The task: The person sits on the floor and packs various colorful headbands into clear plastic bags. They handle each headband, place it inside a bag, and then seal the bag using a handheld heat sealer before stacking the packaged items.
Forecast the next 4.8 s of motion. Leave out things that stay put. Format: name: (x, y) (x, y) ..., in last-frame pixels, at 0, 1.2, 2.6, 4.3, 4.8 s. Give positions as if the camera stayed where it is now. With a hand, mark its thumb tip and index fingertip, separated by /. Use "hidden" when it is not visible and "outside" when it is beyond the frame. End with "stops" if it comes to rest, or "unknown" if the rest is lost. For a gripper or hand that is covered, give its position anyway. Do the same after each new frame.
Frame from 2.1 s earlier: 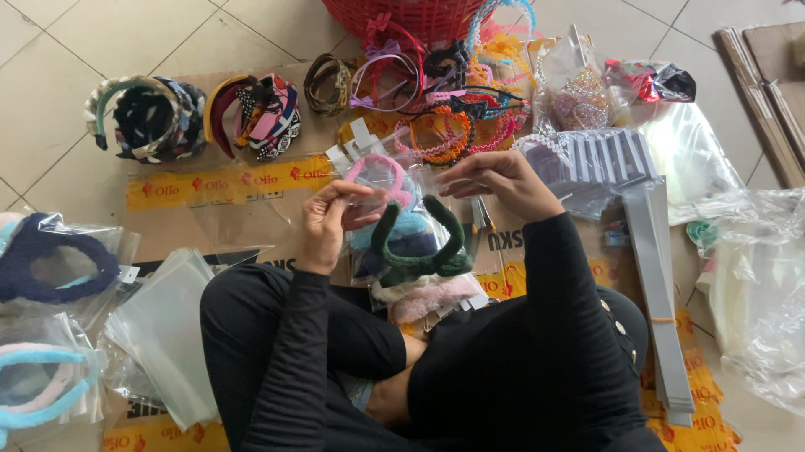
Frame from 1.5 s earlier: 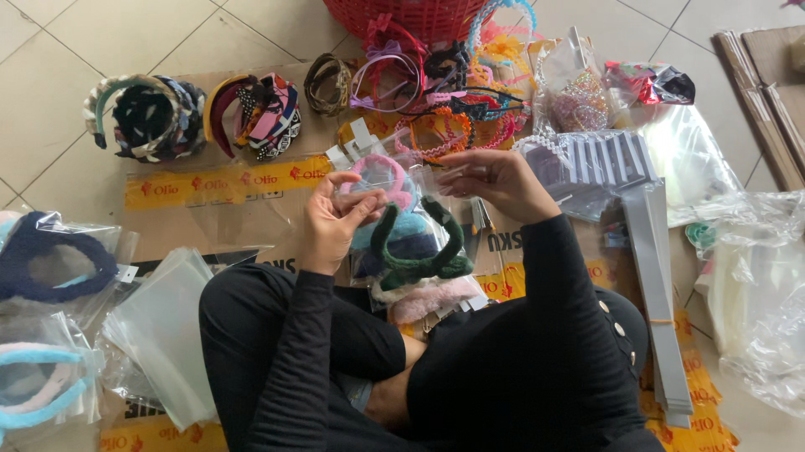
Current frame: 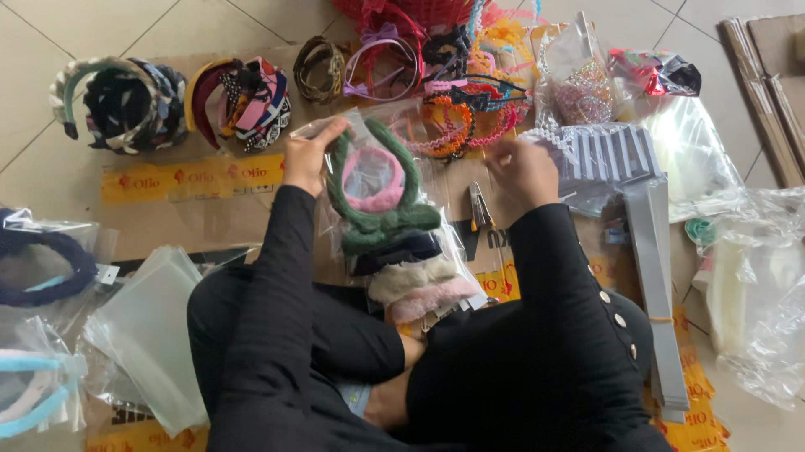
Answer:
bagged green fuzzy headband: (377, 186) (418, 228) (548, 352) outside outside
bundle of bagged fuzzy headbands: (396, 245) (424, 245) (460, 298) outside outside
metal stapler: (479, 207) (553, 80) (451, 199) (453, 206) (450, 210)
left hand: (354, 119)/(343, 122) (404, 160)/(398, 161) (420, 233)/(414, 208) outside outside
right hand: (481, 159)/(490, 154) (525, 108)/(545, 80) (438, 223)/(451, 202) (453, 219)/(465, 206) (450, 221)/(461, 205)

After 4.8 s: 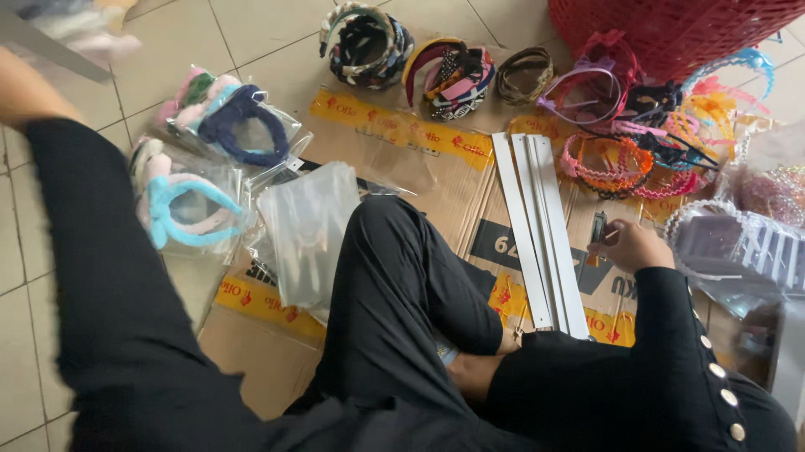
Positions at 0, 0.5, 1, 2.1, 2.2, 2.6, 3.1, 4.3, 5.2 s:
bagged green fuzzy headband: (197, 106) (188, 136) (202, 139) stops
bundle of bagged fuzzy headbands: (69, 28) (178, 145) (204, 137) stops
metal stapler: (596, 237) (588, 249) (581, 257) (577, 255) (578, 254) stops
stack of colorful fabric headbands: (449, 78) (449, 78) (449, 78) (465, 105) (480, 117) (524, 229) (535, 245) (524, 243) (523, 240)
left hand: (11, 33)/(13, 45) (267, 183)/(245, 177) (425, 114)/(418, 109) (479, 151)/(466, 147) (495, 162)/(476, 159) (533, 276)/(512, 265) (488, 251)/(493, 231) (482, 258)/(487, 250) (483, 254)/(487, 247)
right hand: (590, 248)/(604, 239) (580, 259)/(596, 252) (581, 260)/(595, 253) (583, 250)/(584, 253) (587, 252)/(587, 254) (627, 278)/(636, 265) (758, 445)/(786, 441) outside outside

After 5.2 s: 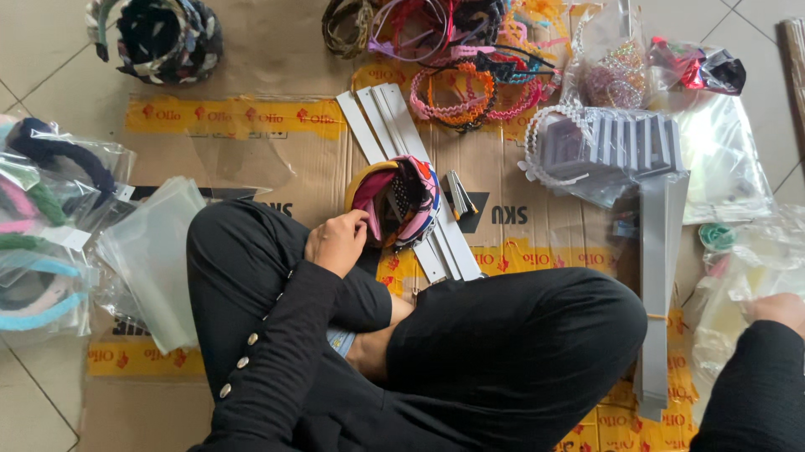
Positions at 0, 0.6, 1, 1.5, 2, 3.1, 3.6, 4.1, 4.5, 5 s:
stack of colorful fabric headbands: (394, 203) (393, 205) (391, 197) (391, 197) (391, 197) (391, 197) (391, 197) (391, 197) (391, 197) (414, 220)
stack of small clear bags: hidden hidden hidden (285, 134) (285, 169) (263, 161) stops
clear plastic bag: hidden hidden hidden hidden hidden (337, 241) (348, 210) (381, 286) (360, 267) (328, 309)
large crumpled plastic bag: (752, 282) (747, 306) stops
left hand: (364, 229)/(367, 220) (359, 223)/(365, 205) (279, 228)/(277, 205) (264, 229)/(261, 214) (265, 229)/(267, 215) (296, 214)/(246, 155) (295, 186)/(298, 200) (367, 220)/(347, 223) (310, 200)/(301, 208) (297, 227)/(289, 228)

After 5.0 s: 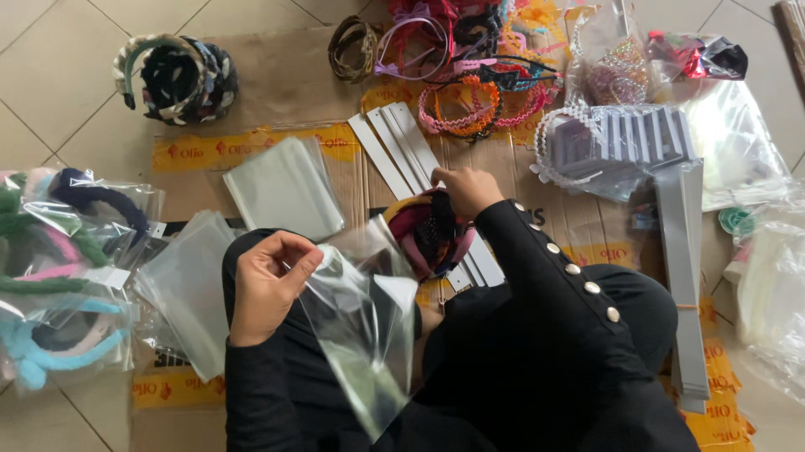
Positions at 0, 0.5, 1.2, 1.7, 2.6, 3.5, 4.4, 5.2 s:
stack of colorful fabric headbands: (430, 232) (421, 247) (416, 230) stops
clear plastic bag: (358, 326) (374, 330) (389, 326) (395, 308) (401, 294) (384, 235) (364, 113) (360, 127)
pink patterned headband: (421, 220) (382, 223) (369, 199) (409, 168) (401, 291) (386, 232) (367, 123) (362, 137)
left hand: (323, 250)/(316, 251) (376, 246)/(357, 227) (360, 230)/(371, 235) (395, 265)/(388, 255) (439, 250)/(426, 225) (362, 221)/(355, 203) (347, 134)/(352, 144) (319, 186)/(291, 181)
right hand: (442, 188)/(439, 182) (403, 208)/(398, 193) (420, 167)/(392, 155) (465, 138)/(439, 133) (414, 267)/(423, 270) (424, 202)/(406, 218) (471, 140)/(471, 131) (469, 171)/(466, 162)

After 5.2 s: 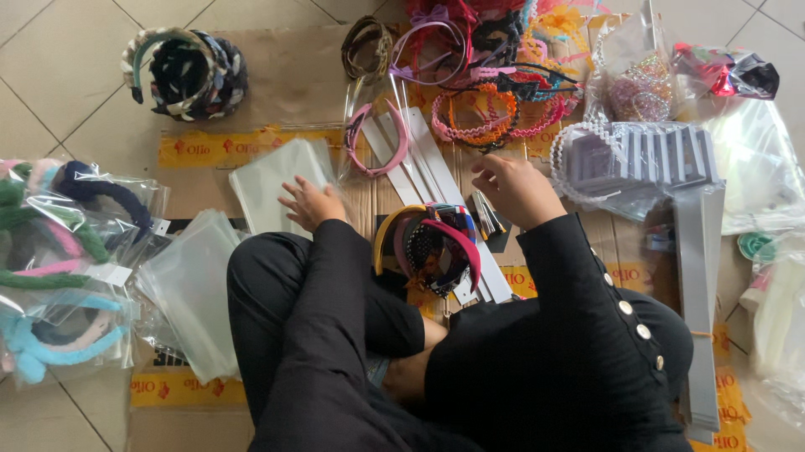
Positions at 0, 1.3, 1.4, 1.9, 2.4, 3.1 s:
clear plastic bag: hidden (284, 177) (277, 178) (273, 183) (276, 180) (280, 153)
left hand: (325, 188)/(297, 181) (323, 192)/(276, 166) (314, 192)/(267, 169) (293, 184)/(266, 172) (285, 189)/(264, 178) (287, 145)/(280, 152)
right hand: (479, 183)/(477, 173) (471, 198)/(471, 189) (471, 199)/(470, 189) (466, 202)/(465, 190) (467, 199)/(466, 188) (454, 188)/(453, 165)

